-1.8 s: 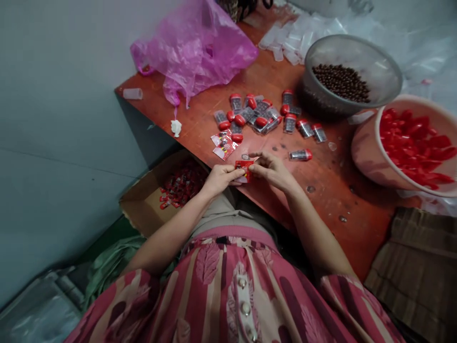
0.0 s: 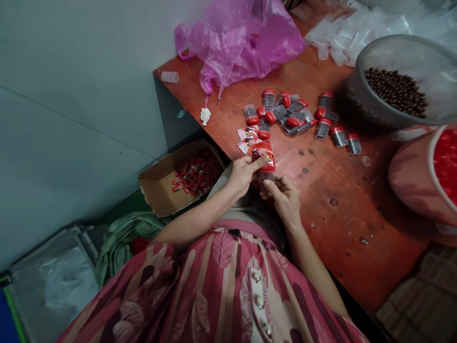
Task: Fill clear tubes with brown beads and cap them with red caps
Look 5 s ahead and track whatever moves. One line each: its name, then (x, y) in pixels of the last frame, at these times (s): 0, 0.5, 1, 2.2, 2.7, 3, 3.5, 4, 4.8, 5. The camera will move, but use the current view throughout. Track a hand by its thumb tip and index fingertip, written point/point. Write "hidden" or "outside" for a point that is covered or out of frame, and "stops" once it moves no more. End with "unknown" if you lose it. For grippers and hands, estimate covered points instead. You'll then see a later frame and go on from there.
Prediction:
red printed label sleeve: hidden hidden hidden (251, 146) (256, 166) (249, 160) (237, 148) (255, 151) stops
left hand: (272, 156)/(263, 163) (272, 161)/(265, 168) (270, 162)/(265, 168) (249, 142)/(251, 141) (257, 160)/(257, 166) (253, 159)/(247, 168) (238, 142)/(237, 149) (258, 147)/(254, 158) (268, 159)/(264, 165) (268, 158)/(263, 170)
right hand: (265, 181)/(267, 179) (267, 176)/(267, 178) (266, 181)/(270, 173) (266, 165)/(268, 167) (260, 160)/(263, 148) (270, 136)/(257, 132) unknown

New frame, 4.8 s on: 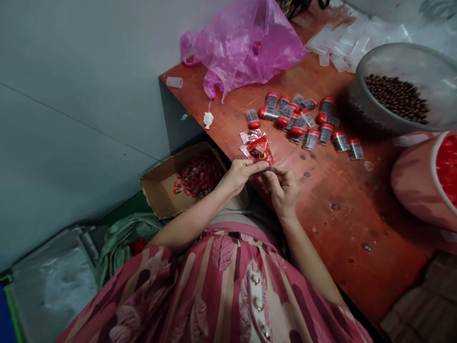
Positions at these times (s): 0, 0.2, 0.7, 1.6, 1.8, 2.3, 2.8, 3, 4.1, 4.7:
red printed label sleeve: (261, 152) (259, 153) (258, 156) (254, 155) (250, 155) (255, 165) hidden hidden hidden hidden
red-capped tube of beads: (266, 172) (264, 174) (261, 174) (258, 172) (254, 170) (256, 174) hidden hidden hidden hidden
red printed label sleeve: hidden hidden hidden hidden hidden hidden hidden hidden (268, 162) (259, 157)
left hand: (269, 163)/(265, 169) (269, 162)/(264, 173) (267, 165)/(262, 175) (265, 163)/(257, 173) (262, 161)/(257, 166) (263, 171)/(259, 176) (244, 158)/(242, 149) (252, 151)/(256, 144) (264, 160)/(261, 156) (265, 158)/(261, 164)
right hand: (268, 172)/(273, 172) (268, 169)/(271, 170) (266, 171)/(269, 172) (264, 181)/(267, 178) (260, 183)/(265, 179) (258, 178)/(266, 178) (264, 173)/(268, 173) (262, 174)/(265, 175) (270, 154)/(275, 141) (273, 147)/(273, 141)

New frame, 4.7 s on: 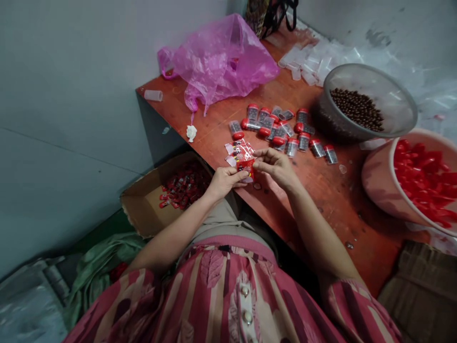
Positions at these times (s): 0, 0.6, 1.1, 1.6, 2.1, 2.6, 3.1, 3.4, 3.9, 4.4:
red printed label sleeve: (245, 170) (232, 161) (246, 167) (249, 162) (243, 163) (240, 158) (241, 158) (245, 164) (196, 175) hidden
red-capped tube of beads: hidden (284, 147) (252, 184) (252, 184) (250, 185) (248, 177) (248, 177) (250, 178) (198, 176) hidden
left hand: (250, 171)/(247, 176) (233, 159)/(233, 164) (247, 162)/(246, 169) (257, 173)/(254, 176) (254, 173)/(252, 177) (244, 160)/(248, 169) (251, 170)/(253, 172) (256, 175)/(254, 180) (205, 178)/(209, 177) (238, 159)/(240, 153)
right hand: (257, 159)/(257, 153) (279, 150)/(278, 147) (252, 185)/(252, 180) (256, 183)/(256, 182) (254, 181)/(253, 179) (251, 184)/(253, 178) (250, 185)/(252, 185) (250, 182)/(257, 180) (248, 183)/(258, 178) (248, 183)/(253, 183)

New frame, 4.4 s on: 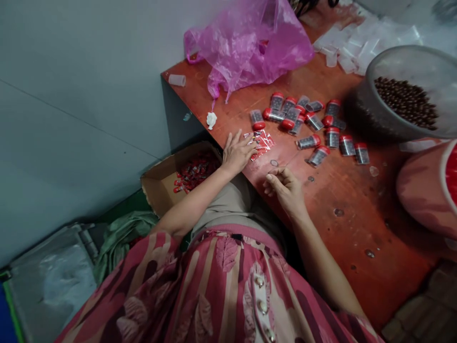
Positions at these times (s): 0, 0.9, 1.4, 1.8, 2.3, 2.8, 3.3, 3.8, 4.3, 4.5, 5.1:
red printed label sleeve: (255, 151) (269, 167) (259, 164) (252, 161) (243, 158) (247, 159) (258, 158) (266, 154) (268, 153) (268, 153) (266, 156)
red-capped tube of beads: (318, 155) hidden hidden hidden (255, 175) (263, 174) (263, 175) (267, 175) (270, 174) (270, 172) (266, 173)
left hand: (256, 150)/(258, 144) (273, 168)/(263, 174) unknown
right hand: (268, 174)/(271, 176) (299, 149)/(300, 154) unknown

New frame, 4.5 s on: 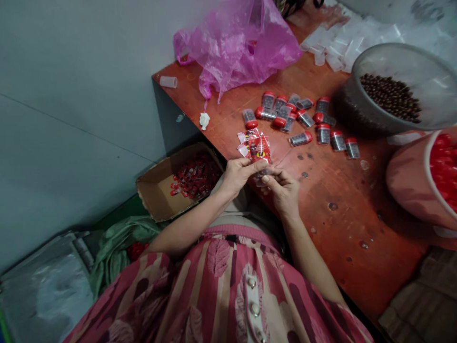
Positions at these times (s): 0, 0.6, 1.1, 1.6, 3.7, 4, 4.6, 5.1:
red printed label sleeve: (260, 151) (258, 154) (262, 160) (225, 160) hidden hidden hidden hidden
red-capped tube of beads: (263, 170) (258, 170) (262, 167) (227, 163) hidden hidden hidden hidden
red printed label sleeve: hidden hidden hidden hidden (247, 157) (248, 154) (259, 153) (265, 155)
red-capped tube of beads: (300, 138) (300, 138) (300, 138) (300, 138) (287, 143) (260, 175) (265, 172) (266, 172)
left hand: (267, 162)/(259, 170) (263, 162)/(260, 169) (262, 163)/(261, 170) (226, 166)/(231, 170) (251, 151)/(244, 161) (251, 148)/(247, 157) (267, 160)/(264, 166) (275, 165)/(268, 172)
right hand: (264, 176)/(265, 172) (261, 178)/(267, 176) (264, 178)/(270, 178) (246, 175)/(254, 170) (285, 150)/(292, 148) (259, 185)/(267, 178) (262, 180)/(273, 174) (267, 175)/(277, 171)

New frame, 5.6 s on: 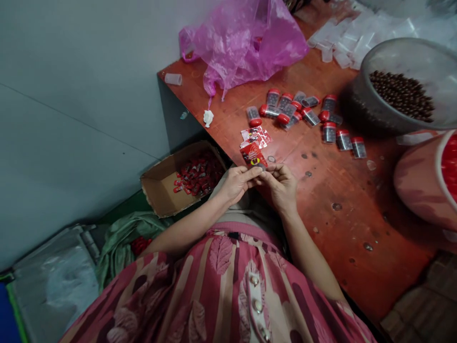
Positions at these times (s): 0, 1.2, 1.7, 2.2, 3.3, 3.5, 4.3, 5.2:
red printed label sleeve: hidden (263, 143) (265, 163) (255, 152) (274, 153) (273, 154) (208, 165) hidden
red-capped tube of beads: (358, 147) (358, 147) (358, 147) (350, 154) (275, 171) (273, 168) (210, 165) hidden
left hand: (263, 169)/(259, 174) (261, 152)/(265, 146) (272, 168)/(263, 173) (255, 149)/(255, 152) (281, 163)/(274, 172) (283, 165)/(273, 173) (220, 165)/(227, 169) (264, 159)/(264, 153)
right hand: (261, 172)/(267, 170) (268, 145)/(276, 140) (319, 141)/(320, 141) (339, 159)/(343, 160) (273, 176)/(276, 178) (271, 174)/(275, 175) (266, 172)/(272, 171) (273, 154)/(284, 146)

